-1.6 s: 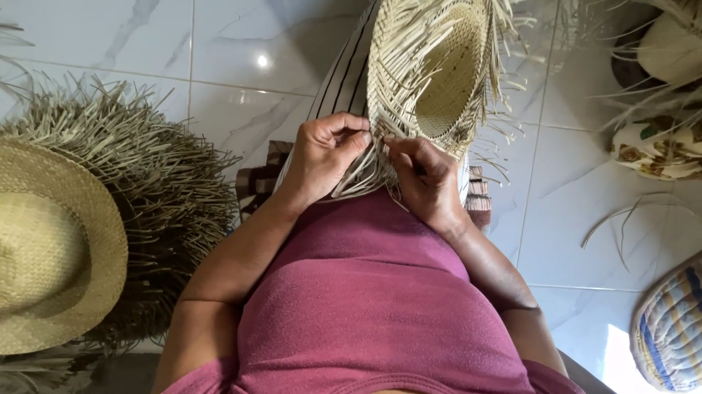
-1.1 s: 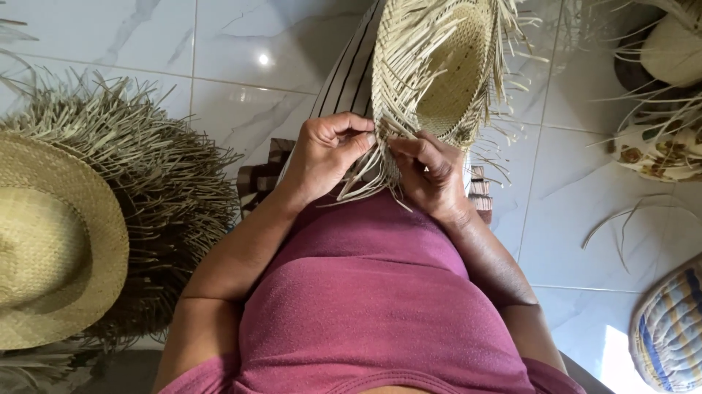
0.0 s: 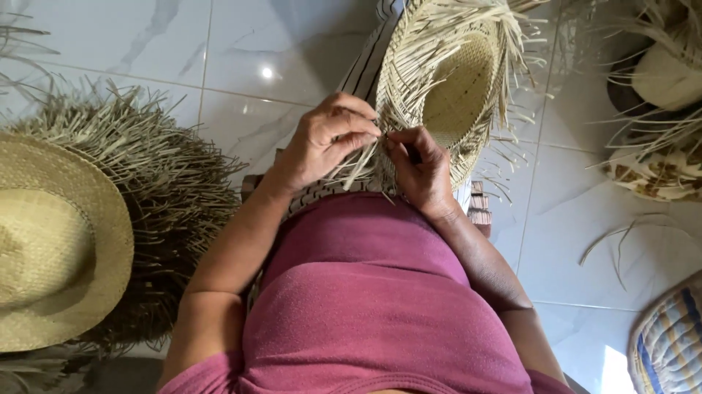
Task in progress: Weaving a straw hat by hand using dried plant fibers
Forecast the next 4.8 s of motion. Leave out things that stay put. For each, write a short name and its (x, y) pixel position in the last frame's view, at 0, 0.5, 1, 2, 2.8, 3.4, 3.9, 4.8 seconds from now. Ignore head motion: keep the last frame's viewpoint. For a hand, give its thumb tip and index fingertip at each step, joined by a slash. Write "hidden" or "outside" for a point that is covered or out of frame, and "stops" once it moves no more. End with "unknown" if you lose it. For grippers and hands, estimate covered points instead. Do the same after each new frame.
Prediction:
partly woven straw hat with loose fibers: (448, 88) (446, 90) (446, 83) (445, 84) (442, 82) (445, 92) (446, 93) (444, 106)
left hand: (373, 137)/(380, 132) (371, 134)/(368, 123) (374, 126)/(370, 122) (373, 127)/(365, 109) (377, 128)/(377, 133) (367, 120)/(371, 129) (369, 116)/(356, 127) (394, 146)/(351, 80)
right hand: (389, 142)/(388, 135) (386, 142)/(385, 135) (386, 141)/(385, 133) (386, 142)/(381, 132) (392, 153)/(379, 136) (410, 182)/(394, 160) (412, 178)/(397, 159) (404, 167)/(403, 142)

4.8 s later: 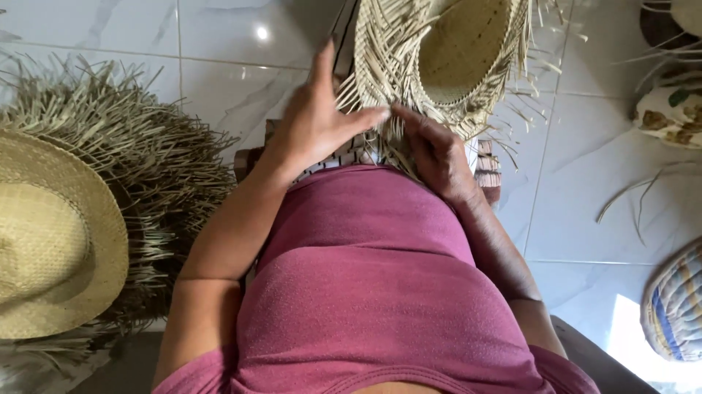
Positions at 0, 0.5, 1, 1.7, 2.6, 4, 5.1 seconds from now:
partly woven straw hat with loose fibers: (441, 61) (436, 55) (447, 46) (438, 41) (447, 51) (422, 52) (426, 51)
left hand: (385, 113)/(332, 39) (368, 103)/(366, 116) (365, 93)/(360, 116) (358, 74)/(354, 28) (361, 115)/(364, 120) (361, 130)/(355, 109) (365, 111)/(357, 110)
right hand: (399, 136)/(396, 108) (436, 86)/(436, 91) (428, 84)/(441, 62) (412, 107)/(418, 114) (464, 111)/(474, 118) (407, 110)/(415, 119) (409, 102)/(417, 107)

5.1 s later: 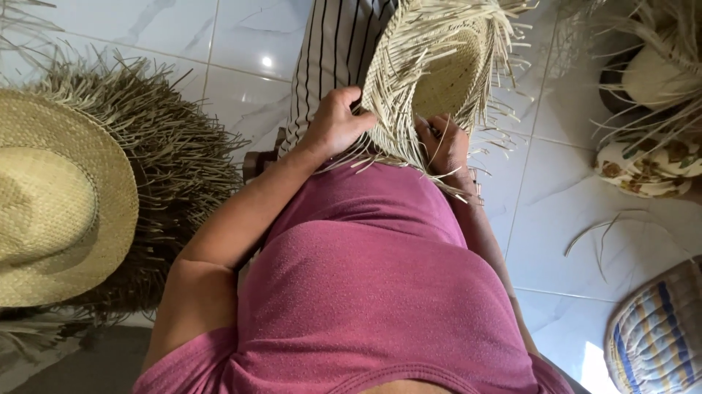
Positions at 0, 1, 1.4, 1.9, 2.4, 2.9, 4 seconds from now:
partly woven straw hat with loose fibers: (434, 81) (441, 68) (440, 65) (447, 62) (440, 65) stops
left hand: (381, 121)/(374, 119) (379, 100)/(381, 116) (390, 99)/(384, 100) (395, 86)/(383, 102) (384, 101)/(386, 95) (381, 60)/(378, 101) (394, 91)/(397, 74)

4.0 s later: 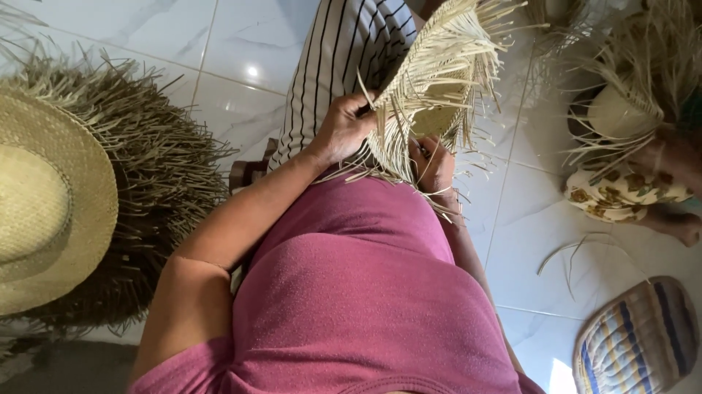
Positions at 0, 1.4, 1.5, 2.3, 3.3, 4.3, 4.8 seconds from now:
partly woven straw hat with loose fibers: (432, 92) (431, 91) (432, 90) (431, 97) (431, 103) (426, 105) (448, 109)
left hand: (388, 111)/(391, 96) (385, 108)/(384, 131) (386, 107)/(385, 130) (394, 117)/(397, 124) (395, 114)/(399, 115) (410, 58)/(396, 48) (412, 139)/(392, 110)
right hand: (406, 144)/(408, 145) (405, 119)/(416, 118) (397, 119)/(406, 116) (479, 128)/(475, 142) (413, 145)/(417, 165) (412, 145)/(416, 164) (462, 140)/(449, 126)

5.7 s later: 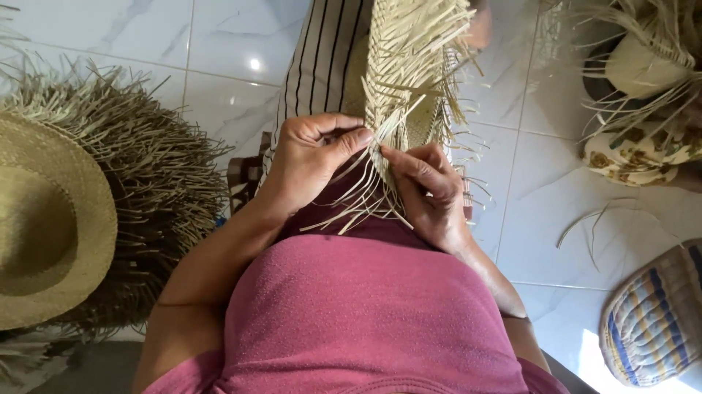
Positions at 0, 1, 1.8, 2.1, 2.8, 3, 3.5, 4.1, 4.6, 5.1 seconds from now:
partly woven straw hat with loose fibers: (410, 92) (404, 101) (405, 102) (408, 98) (405, 82) (404, 82) (414, 70) (416, 72) (419, 85) (420, 81)
left hand: (374, 135)/(372, 125) (362, 137)/(363, 134) (363, 142)/(371, 138) (355, 150)/(373, 141) (358, 143)/(375, 135) (359, 140)/(374, 127) (339, 158)/(361, 147) (372, 125)/(382, 122) (346, 119)/(359, 113) (362, 145)/(366, 137)
right hand: (395, 168)/(384, 151) (394, 166)/(378, 147) (394, 167)/(384, 152) (392, 167)/(381, 152) (389, 157)/(385, 150) (383, 151)/(380, 146) (396, 135)/(393, 132) (391, 136)/(391, 130) (388, 142)/(385, 135) (393, 145)/(387, 137)

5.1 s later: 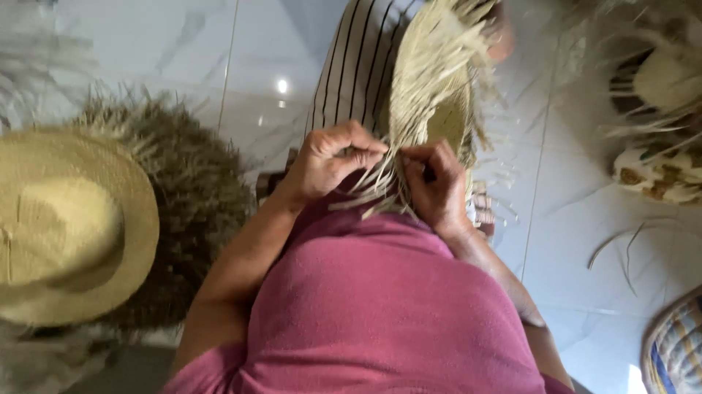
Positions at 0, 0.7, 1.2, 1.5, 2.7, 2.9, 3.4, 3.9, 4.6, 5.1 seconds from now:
left hand: (382, 159)/(386, 152) (384, 143)/(384, 139) (383, 140)/(382, 136) (385, 142)/(383, 137) (354, 129)/(350, 117) (374, 156)/(360, 188) (398, 131)/(395, 149) (388, 134)/(390, 140) (384, 131)/(380, 145) (379, 133)/(376, 149)
right hand: (412, 160)/(406, 153) (404, 159)/(402, 152) (403, 159)/(401, 152) (404, 159)/(401, 152) (407, 163)/(395, 151) (403, 162)/(393, 150) (399, 160)/(389, 145) (432, 186)/(415, 167) (441, 176)/(432, 156) (410, 164)/(397, 149)

